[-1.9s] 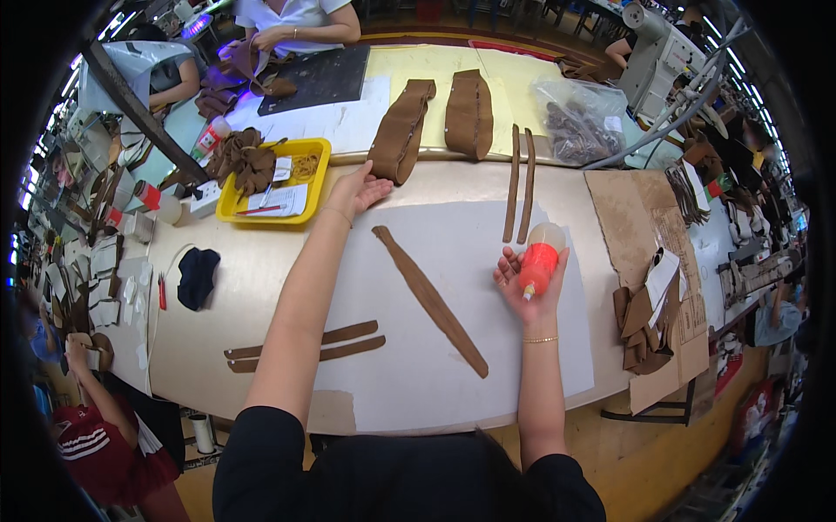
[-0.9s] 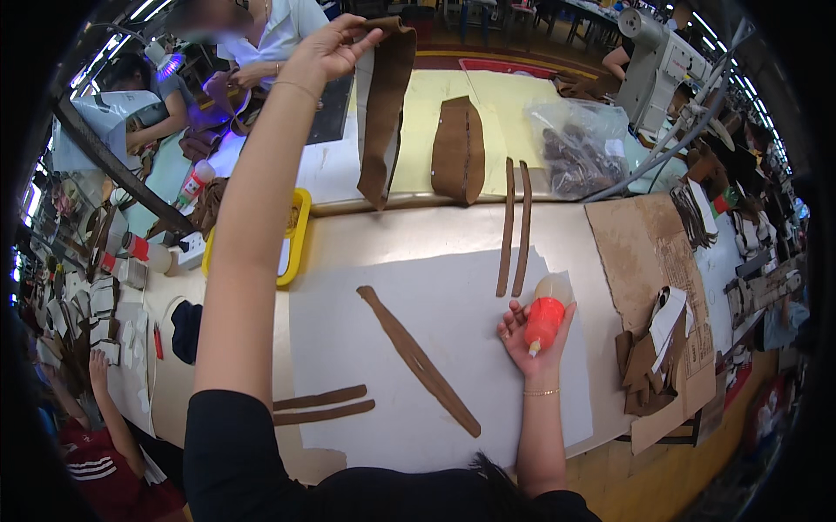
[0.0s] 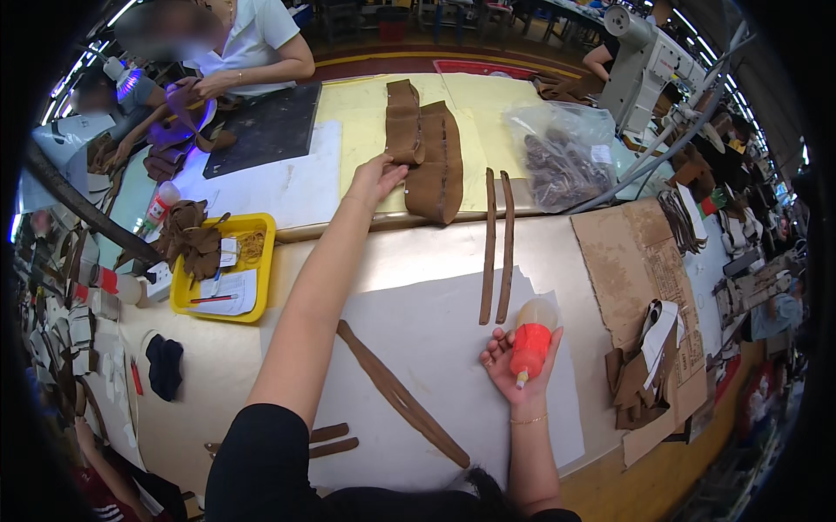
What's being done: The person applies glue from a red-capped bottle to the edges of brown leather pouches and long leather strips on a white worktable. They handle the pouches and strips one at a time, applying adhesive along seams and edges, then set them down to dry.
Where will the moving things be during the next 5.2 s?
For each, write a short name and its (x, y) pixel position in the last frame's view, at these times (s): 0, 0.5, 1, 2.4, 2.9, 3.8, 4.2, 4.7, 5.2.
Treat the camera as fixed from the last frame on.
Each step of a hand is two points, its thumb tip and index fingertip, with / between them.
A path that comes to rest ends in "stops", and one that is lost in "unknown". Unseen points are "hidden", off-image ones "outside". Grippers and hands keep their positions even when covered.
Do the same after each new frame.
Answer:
glue bottle with red top: (533, 339) (536, 331) (525, 337) (578, 405) (453, 253) (392, 236) (395, 239) (405, 237) (418, 252)
brown leather pouch: (404, 124) (386, 147) stops
long brown leather strip: (401, 393) (401, 393) (412, 398) (445, 360) stops
left hand: (389, 155)/(391, 159) (334, 297)/(332, 292) (348, 322)/(343, 315) (390, 295)/(390, 279) (399, 327)/(391, 297) stops
right hand: (564, 329)/(516, 342) (568, 322)/(516, 326) (558, 324)/(499, 336) (612, 390)/(558, 403) (445, 263)/(447, 241) (368, 262)/(386, 240) (370, 269)/(388, 242) (379, 262)/(399, 241) (391, 274)/(408, 255)

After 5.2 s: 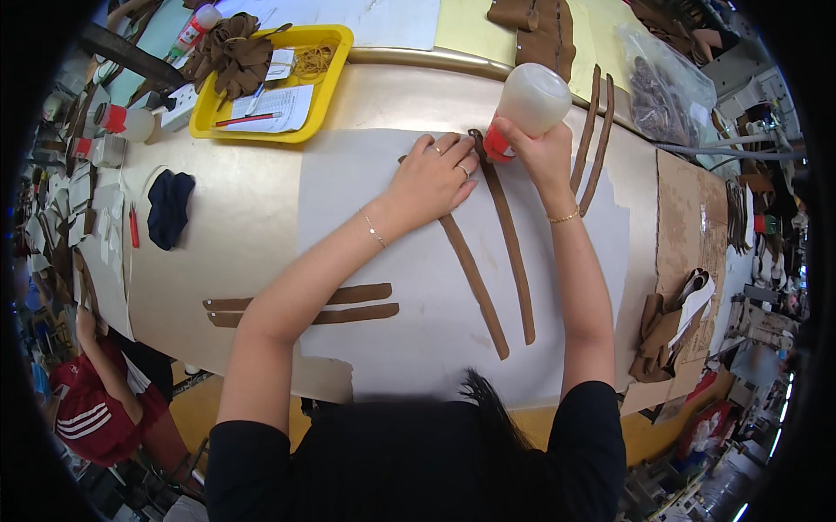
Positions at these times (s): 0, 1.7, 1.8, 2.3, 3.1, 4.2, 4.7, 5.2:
glue bottle with red top: (526, 110) (573, 267) (576, 279) (577, 303) (580, 342) (655, 337) (643, 318) (634, 307)
long brown leather strip: (511, 235) (511, 235) (511, 235) (511, 235) (511, 235) (511, 235) (508, 244) (490, 153)
left hand: (471, 183)/(475, 157) (470, 176)/(473, 154) (470, 173)/(473, 150) (469, 166)/(472, 142) (468, 165)/(471, 141) (467, 141)/(458, 112) (469, 144)/(459, 121) (446, 53)/(439, 29)
right hand: (493, 122)/(510, 110) (543, 281)/(561, 255) (547, 292)/(563, 265) (550, 319)/(568, 289) (580, 362)/(588, 318) (674, 352)/(653, 316) (664, 327)/(642, 298) (656, 314)/(631, 288)

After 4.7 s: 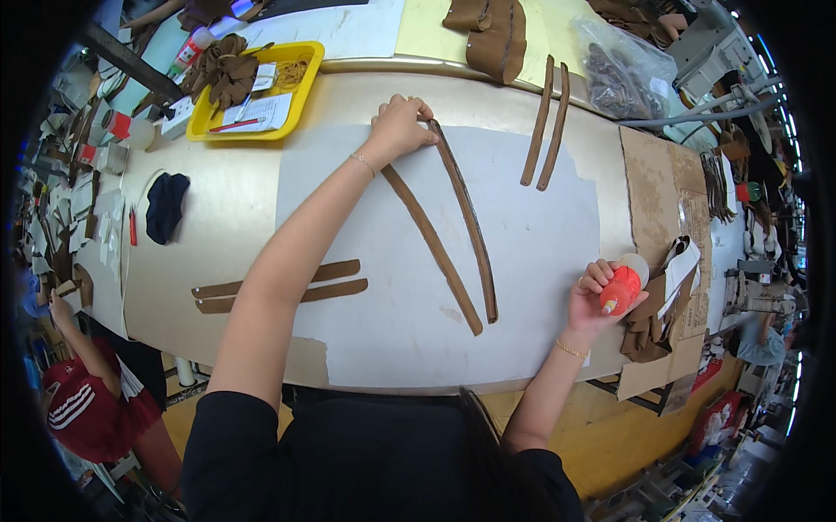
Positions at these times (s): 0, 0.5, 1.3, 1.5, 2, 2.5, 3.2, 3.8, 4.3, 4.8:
glue bottle with red top: (623, 286) (613, 277) (563, 206) (471, 116) (378, 101) (393, 95) (412, 112) (445, 158) (466, 198) (490, 238)
long brown leather strip: (470, 219) (441, 135) (425, 137) stops
left hand: (432, 137)/(422, 118) (405, 59)/(399, 39) (378, 206)/(378, 169) (381, 205)/(382, 166) (383, 204)/(384, 170) (384, 203)/(383, 171) (381, 203)/(383, 172) (379, 197)/(382, 168) (378, 192)/(381, 164) (377, 188)/(381, 163)
right hand: (648, 294)/(618, 265) (638, 282)/(606, 258) (590, 212)/(555, 187) (465, 123)/(466, 112) (352, 130)/(367, 107) (365, 126)/(379, 106) (384, 138)/(401, 123) (413, 182)/(436, 164) (434, 221)/(451, 201) (455, 260)/(475, 241)

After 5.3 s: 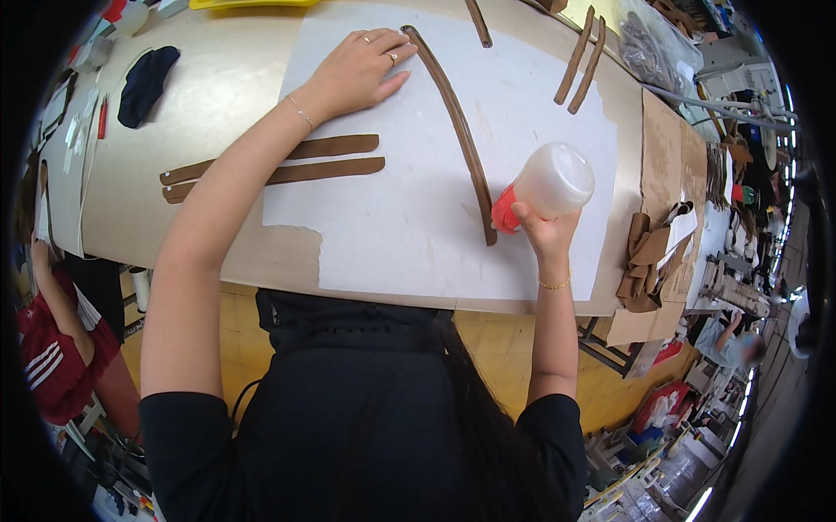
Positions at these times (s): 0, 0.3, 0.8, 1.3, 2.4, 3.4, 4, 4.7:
glue bottle with red top: (545, 187) (549, 211) (556, 244) (633, 245) (615, 200) (613, 200) (600, 204) (671, 295)
long brown leather strip: (462, 129) (462, 129) (462, 129) (462, 129) (454, 131) (434, 14) outside outside
left hand: (402, 71)/(412, 47) (399, 70)/(413, 44) (403, 70)/(411, 45) (398, 71)/(412, 44) (408, 55)/(403, 33) outside outside outside/(364, 28)
right hand: (511, 201)/(529, 181) (515, 225)/(535, 199) (537, 259)/(561, 215) (663, 266)/(624, 221) (644, 212)/(608, 183) (639, 213)/(608, 183) (628, 216)/(600, 186) (687, 313)/(674, 270)

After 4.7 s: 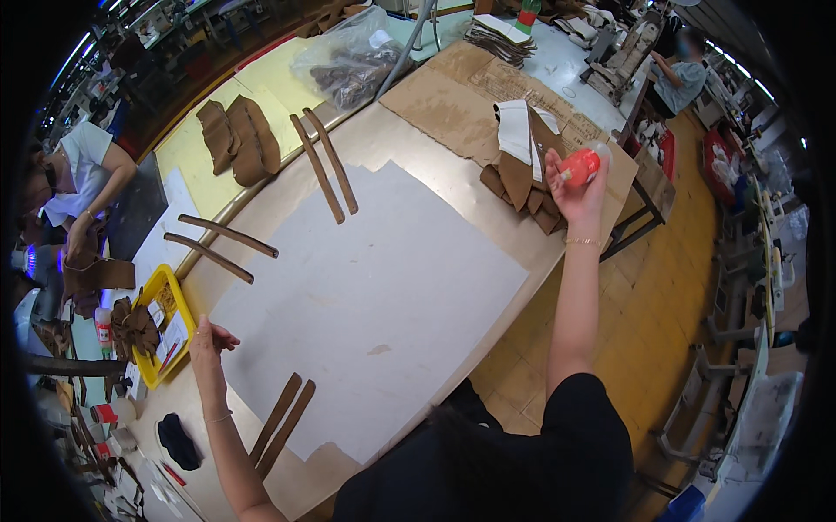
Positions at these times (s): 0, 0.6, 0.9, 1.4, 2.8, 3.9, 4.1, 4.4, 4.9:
glue bottle with red top: (581, 166) (581, 111) (669, 124) (738, 196) (548, 281) (451, 299) (454, 290) (460, 253) (382, 263)
brown leather pouch with white lining: (519, 146) (520, 134) (562, 135) (561, 193) (439, 296) (403, 328) (396, 336) (389, 343) (344, 416)
brown leather pouch with white lining: hidden hidden (570, 204) (494, 291) (377, 354) (387, 372) stops
left hand: (201, 317)/(225, 336) (314, 278)/(317, 281) (539, 213)/(512, 133) (543, 176)/(538, 137) (370, 243)/(381, 233) (354, 300)/(344, 298) (362, 304)/(355, 304) (323, 318)/(333, 310) (335, 452)/(325, 382)
right hand: (607, 155)/(558, 151) (607, 97)/(558, 96) (714, 125)/(642, 84) (795, 235)/(731, 126) (563, 246)/(516, 275) (471, 264)/(434, 305) (480, 254)/(439, 295) (487, 218)/(439, 263) (419, 242)/(382, 288)

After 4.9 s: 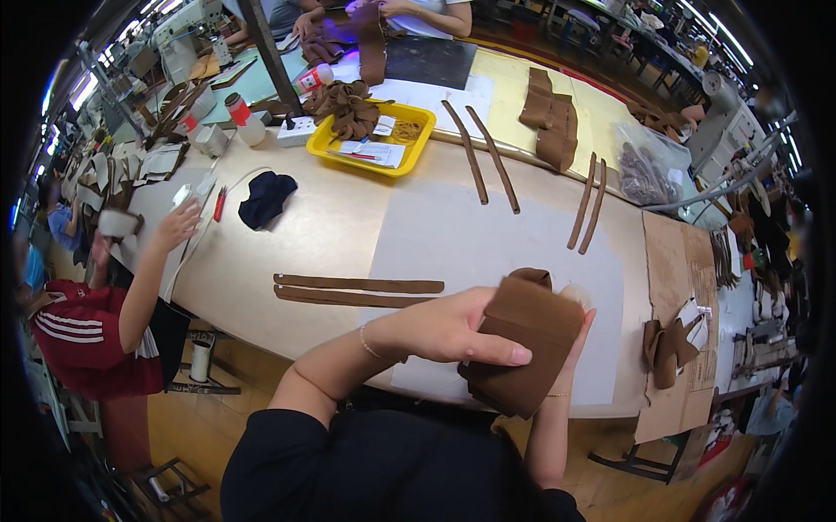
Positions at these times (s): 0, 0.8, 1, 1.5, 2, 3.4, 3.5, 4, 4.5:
glue bottle with red top: (575, 298) (575, 291) (571, 279) (674, 347) (693, 283) (661, 278) (660, 283) (661, 303) (682, 230)
brown leather pouch with white lining: (525, 346) (487, 342) (486, 341) (508, 358) (533, 299) (536, 292) (536, 288) (519, 296) (536, 289)
brown leather pouch with white lining: (529, 278) (529, 278) (534, 314) (597, 345) (588, 347) stops
left hand: (530, 357)/(549, 315) (486, 345)/(500, 314) (477, 355)/(493, 330) (475, 401)/(514, 326) (544, 333)/(548, 261) (548, 322)/(548, 255) (548, 316)/(548, 250) (527, 251)/(536, 247) (543, 333)/(553, 274)
right hand: (603, 312)/(558, 309) (602, 279)/(559, 267) (596, 264)/(557, 267) (696, 343)/(673, 330) (728, 311)/(701, 254) (664, 306)/(675, 242) (665, 315)/(670, 245) (708, 317)/(645, 277) (724, 251)/(690, 204)

